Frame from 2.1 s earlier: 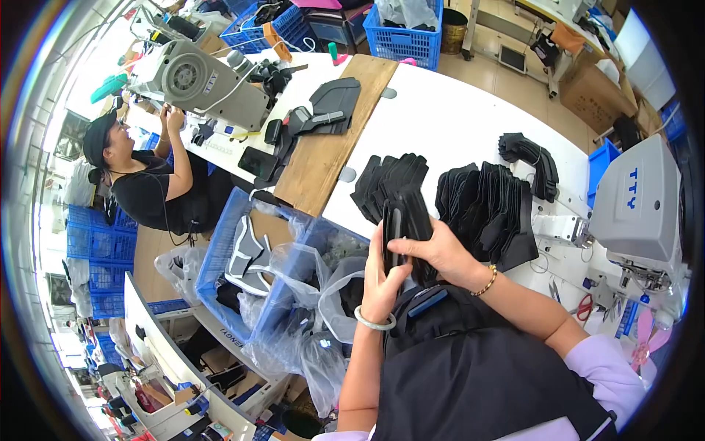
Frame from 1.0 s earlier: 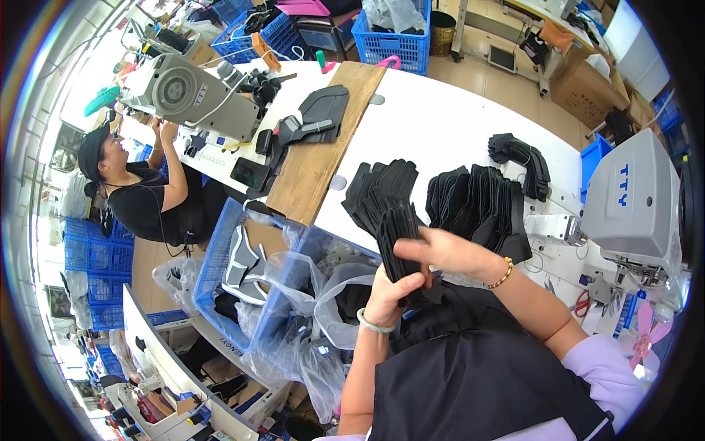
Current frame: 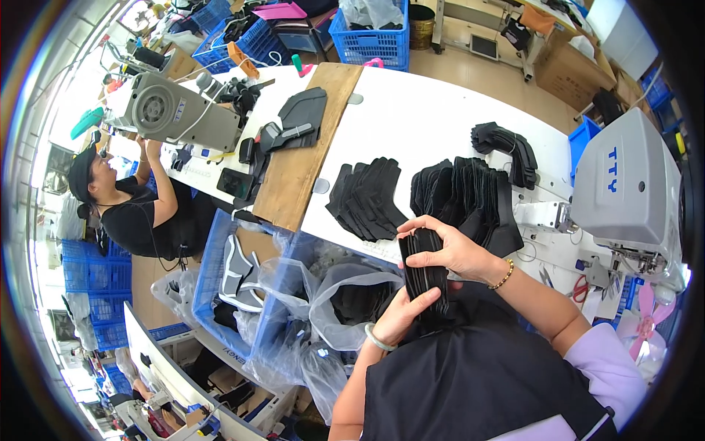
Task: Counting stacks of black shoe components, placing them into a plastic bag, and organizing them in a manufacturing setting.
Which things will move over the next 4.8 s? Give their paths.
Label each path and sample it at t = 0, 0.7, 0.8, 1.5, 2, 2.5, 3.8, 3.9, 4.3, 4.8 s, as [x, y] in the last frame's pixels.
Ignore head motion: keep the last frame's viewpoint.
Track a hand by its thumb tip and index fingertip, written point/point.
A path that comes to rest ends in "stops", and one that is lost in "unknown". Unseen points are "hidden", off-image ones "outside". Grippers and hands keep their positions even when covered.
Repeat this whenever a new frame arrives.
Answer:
stack of black shoe pieces: [425, 270] [427, 270] [428, 272] [414, 276] [385, 287] [390, 290] [403, 281] [403, 280] [406, 281] [410, 281]
left hand: [436, 287]/[448, 278] [437, 285]/[420, 269] [434, 285]/[415, 269] [435, 284]/[438, 264] [399, 287]/[404, 272] [397, 288]/[412, 285] [392, 281]/[418, 277] [394, 281]/[418, 277] [388, 281]/[418, 273] [387, 281]/[422, 272]
right hand: [410, 267]/[401, 235] [413, 252]/[412, 234] [412, 252]/[412, 235] [395, 273]/[379, 247] [402, 276]/[388, 250] [425, 272]/[396, 268] [406, 279]/[416, 254] [404, 277]/[417, 251] [417, 263]/[393, 247] [415, 268]/[415, 259]

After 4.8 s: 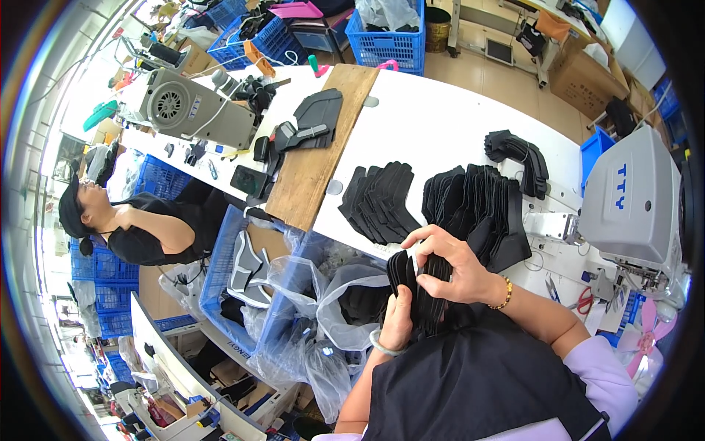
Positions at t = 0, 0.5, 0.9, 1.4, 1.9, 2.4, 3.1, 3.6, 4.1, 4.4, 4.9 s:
stack of black shoe pieces: [419, 287] [425, 288] [428, 287] [437, 282] [368, 287] [354, 279] [389, 238] [387, 154] [380, 108] [368, 112] [373, 114]
fanned stack of black shoe pieces: [379, 202] [379, 202] [379, 202] [379, 202] [379, 202] [379, 202] [379, 202] [379, 202] [379, 202] [379, 202] [378, 182]
left hand: [396, 285]/[431, 277] [402, 290]/[438, 286] [398, 289]/[437, 281] [428, 299]/[447, 286] [381, 300]/[390, 276] [358, 286]/[368, 269] [387, 230]/[404, 225] [388, 147]/[398, 151] [377, 124]/[361, 123] [365, 126]/[347, 125] [381, 202]/[343, 193]
right hand: [424, 274]/[424, 265] [421, 269]/[426, 262] [433, 266]/[414, 258] [439, 268]/[434, 260] [410, 192]/[392, 183] [414, 189]/[408, 184] [413, 236]/[396, 212] [391, 204]/[401, 173] [371, 140]/[380, 139] [362, 143]/[384, 129] [389, 232]/[402, 215]

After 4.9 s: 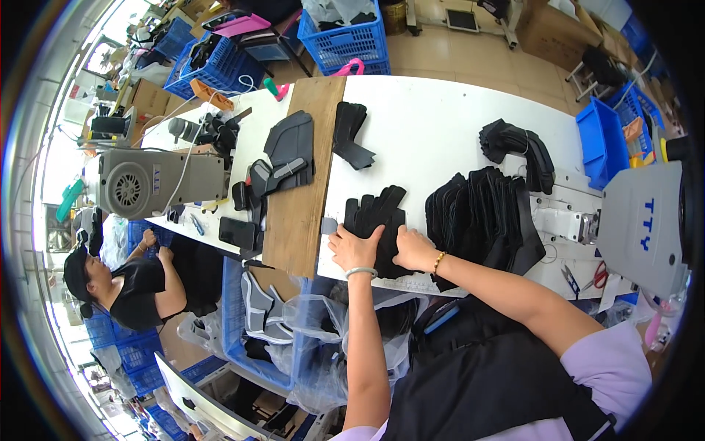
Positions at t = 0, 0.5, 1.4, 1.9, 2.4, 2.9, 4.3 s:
fanned stack of black shoe pieces: [377, 226] [370, 250] [366, 256] [364, 260] [372, 256] [364, 255] [363, 248]
left hand: [381, 230]/[339, 228] [348, 246]/[337, 246] [374, 259]/[354, 250] [376, 261]/[365, 252] [375, 255]/[358, 248] [373, 251]/[352, 250] [346, 244]/[336, 243]
right hand: [396, 259]/[405, 237] [375, 245]/[389, 227] [366, 222]/[385, 200] [381, 212]/[390, 195] [382, 223]/[406, 203] [380, 248]/[405, 225] [358, 245]/[384, 224]

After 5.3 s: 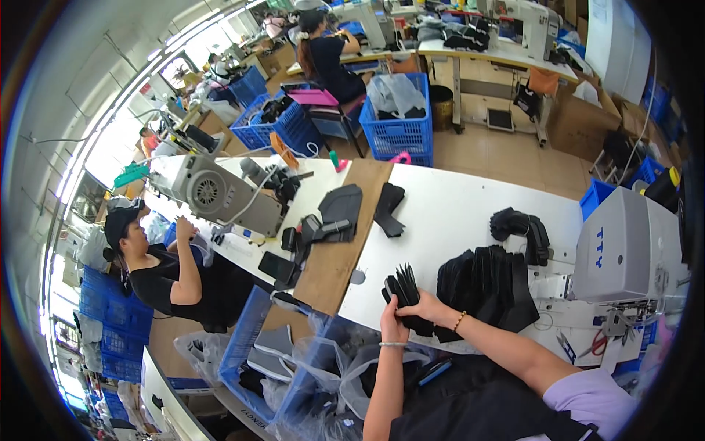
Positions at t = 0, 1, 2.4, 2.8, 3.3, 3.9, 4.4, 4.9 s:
fanned stack of black shoe pieces: [404, 295] [402, 297] [457, 358] [460, 341] [472, 335] [475, 340] [459, 341] [434, 339]
left hand: [394, 296]/[402, 289] [393, 294]/[407, 293] [453, 368]/[476, 351] [458, 352]/[469, 345] [480, 345]/[479, 341] [470, 343]/[456, 340] [471, 351]/[467, 332] [448, 344]/[449, 329]
right hand: [396, 312]/[397, 296] [399, 322]/[400, 302] [450, 338]/[443, 317] [453, 325]/[452, 295] [463, 325]/[457, 300] [462, 323]/[461, 302] [443, 331]/[443, 311] [450, 338]/[443, 302]

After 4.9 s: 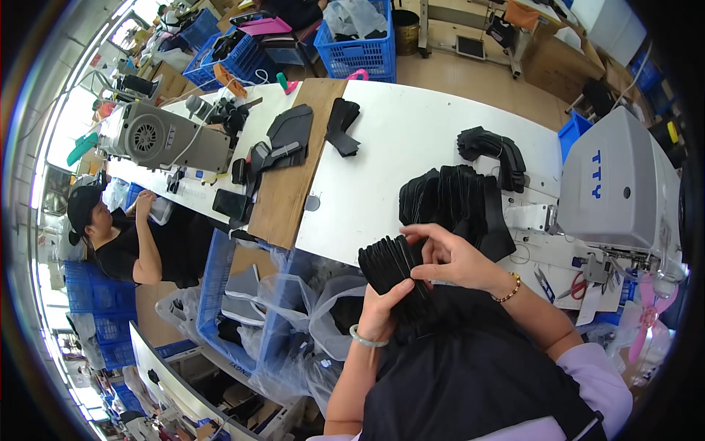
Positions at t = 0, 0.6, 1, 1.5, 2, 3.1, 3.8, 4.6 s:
fanned stack of black shoe pieces: [397, 276] [402, 281] [407, 280] [413, 283] [416, 283] [426, 288] [434, 290] [438, 287]
left hand: [413, 282]/[415, 263] [417, 292]/[422, 269] [418, 286]/[421, 269] [424, 289]/[420, 270] [417, 285]/[417, 269] [418, 289]/[420, 271] [420, 284]/[430, 272] [416, 284]/[430, 275]
right hand: [415, 275]/[404, 230] [423, 266]/[410, 241] [438, 258]/[419, 240] [425, 263]/[435, 252] [428, 260]/[420, 246] [418, 272]/[425, 254] [441, 268]/[422, 256] [433, 267]/[428, 252]

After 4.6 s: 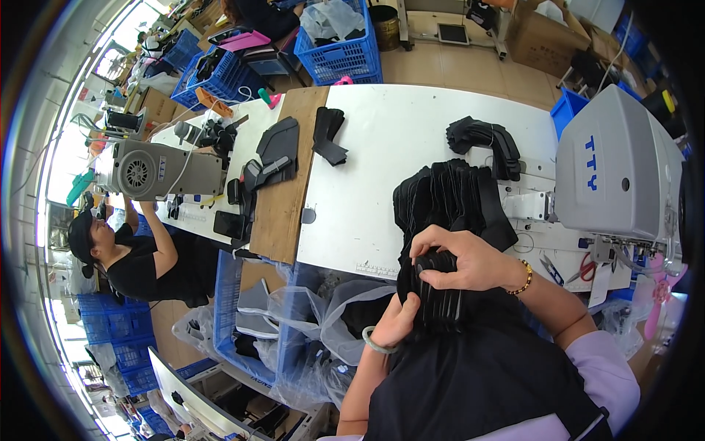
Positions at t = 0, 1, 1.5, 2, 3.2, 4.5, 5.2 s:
fanned stack of black shoe pieces: [434, 292] [439, 289] [394, 171] [352, 147] [368, 134] stops
tied bundle of curved black pieces: [490, 138] [490, 138] [490, 138] [490, 138] [476, 131] [468, 115] [362, 275]
thin bunch of black shoe pieces: hidden hidden [328, 243] [297, 152] [352, 219] [445, 98] hidden
left hand: [412, 291]/[427, 279] [416, 276]/[428, 266] [331, 234]/[340, 221] [307, 150]/[306, 152] [365, 218]/[365, 230] [456, 97]/[450, 113] [366, 268]/[371, 267]
right hand: [425, 276]/[419, 260] [427, 278]/[427, 259] [375, 130]/[376, 136] [343, 116]/[349, 120] [488, 147]/[498, 125] [472, 135]/[481, 109] [373, 254]/[342, 256]

